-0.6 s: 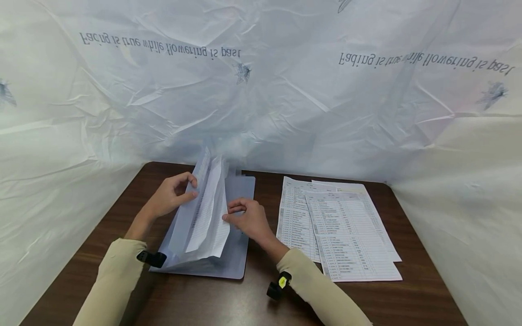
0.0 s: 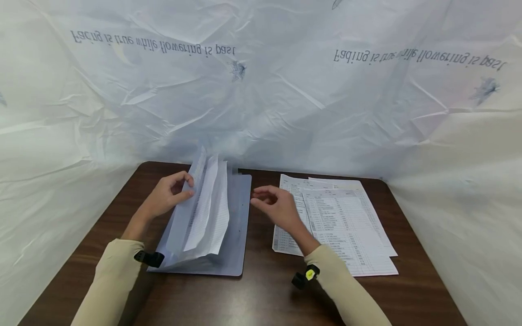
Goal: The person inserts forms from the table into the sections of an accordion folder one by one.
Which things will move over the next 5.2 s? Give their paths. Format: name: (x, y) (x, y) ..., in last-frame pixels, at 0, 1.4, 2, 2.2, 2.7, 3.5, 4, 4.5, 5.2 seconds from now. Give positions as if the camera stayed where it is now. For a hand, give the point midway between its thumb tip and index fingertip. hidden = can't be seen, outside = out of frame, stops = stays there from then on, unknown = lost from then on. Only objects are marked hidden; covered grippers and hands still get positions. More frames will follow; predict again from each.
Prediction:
right hand: (254, 198) (370, 224) (378, 238) (379, 240) (380, 241) (383, 240) stops

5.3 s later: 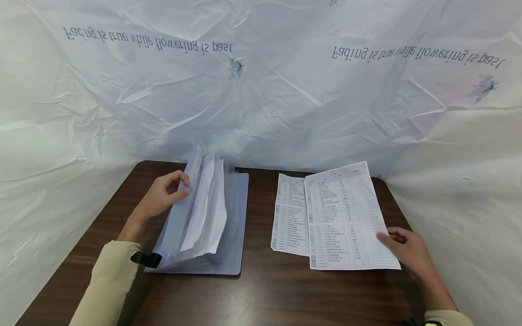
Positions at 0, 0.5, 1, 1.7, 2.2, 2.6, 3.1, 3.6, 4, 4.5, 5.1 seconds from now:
white printed form: (346, 220) (333, 212) (319, 205) (293, 203) (282, 200) (273, 201) (263, 202) (262, 197) (263, 199) (256, 202) (246, 204)
right hand: (384, 234) (371, 228) (355, 221) (327, 218) (314, 217) (306, 217) (295, 218) (296, 214) (295, 214) (287, 217) (276, 221)

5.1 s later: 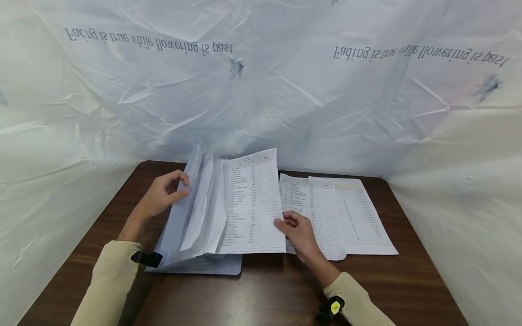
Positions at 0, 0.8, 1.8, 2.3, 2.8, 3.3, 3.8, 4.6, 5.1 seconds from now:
white printed form: (247, 205) (239, 207) (237, 213) (233, 211) stops
right hand: (277, 221) (271, 217) (259, 227) (248, 226) (239, 226) (231, 231) (242, 224) (309, 208) (336, 218)

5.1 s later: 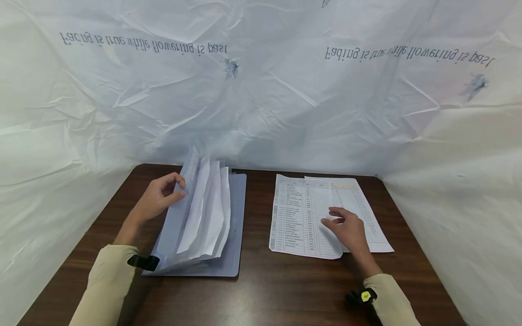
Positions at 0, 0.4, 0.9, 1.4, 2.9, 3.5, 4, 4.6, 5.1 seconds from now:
white printed form: (304, 216) (304, 216) (304, 216) (304, 215) (304, 212) (303, 207) (297, 201) (279, 204) (271, 208)
right hand: (330, 216) (337, 223) (335, 227) (335, 227) (340, 225) (338, 221) (330, 218) (311, 222) (302, 225)

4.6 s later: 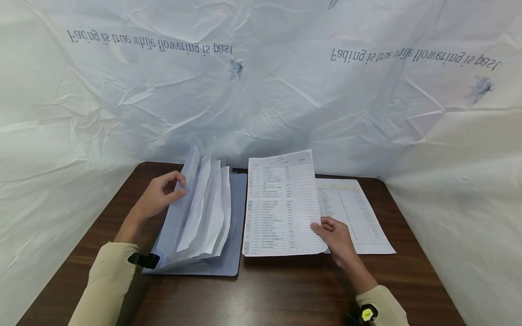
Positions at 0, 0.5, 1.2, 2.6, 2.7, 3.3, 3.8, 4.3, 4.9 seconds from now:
white printed form: (282, 206) (274, 210) (273, 209) (255, 214) (254, 213) (245, 214) (242, 217) stops
right hand: (314, 224) (305, 227) (304, 224) (286, 226) (285, 227) (274, 232) (266, 235) (259, 234) (250, 232)

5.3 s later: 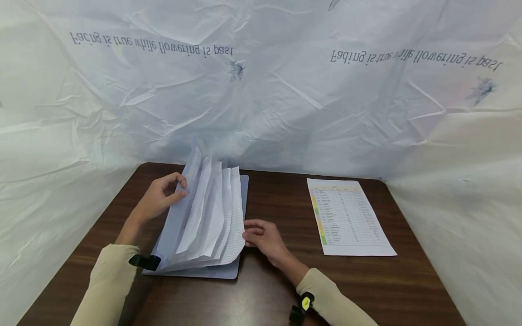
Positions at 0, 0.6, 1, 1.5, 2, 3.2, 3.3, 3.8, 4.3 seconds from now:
right hand: (242, 231) (233, 235) (230, 237) (249, 228) (296, 213) (374, 218) (377, 219) stops

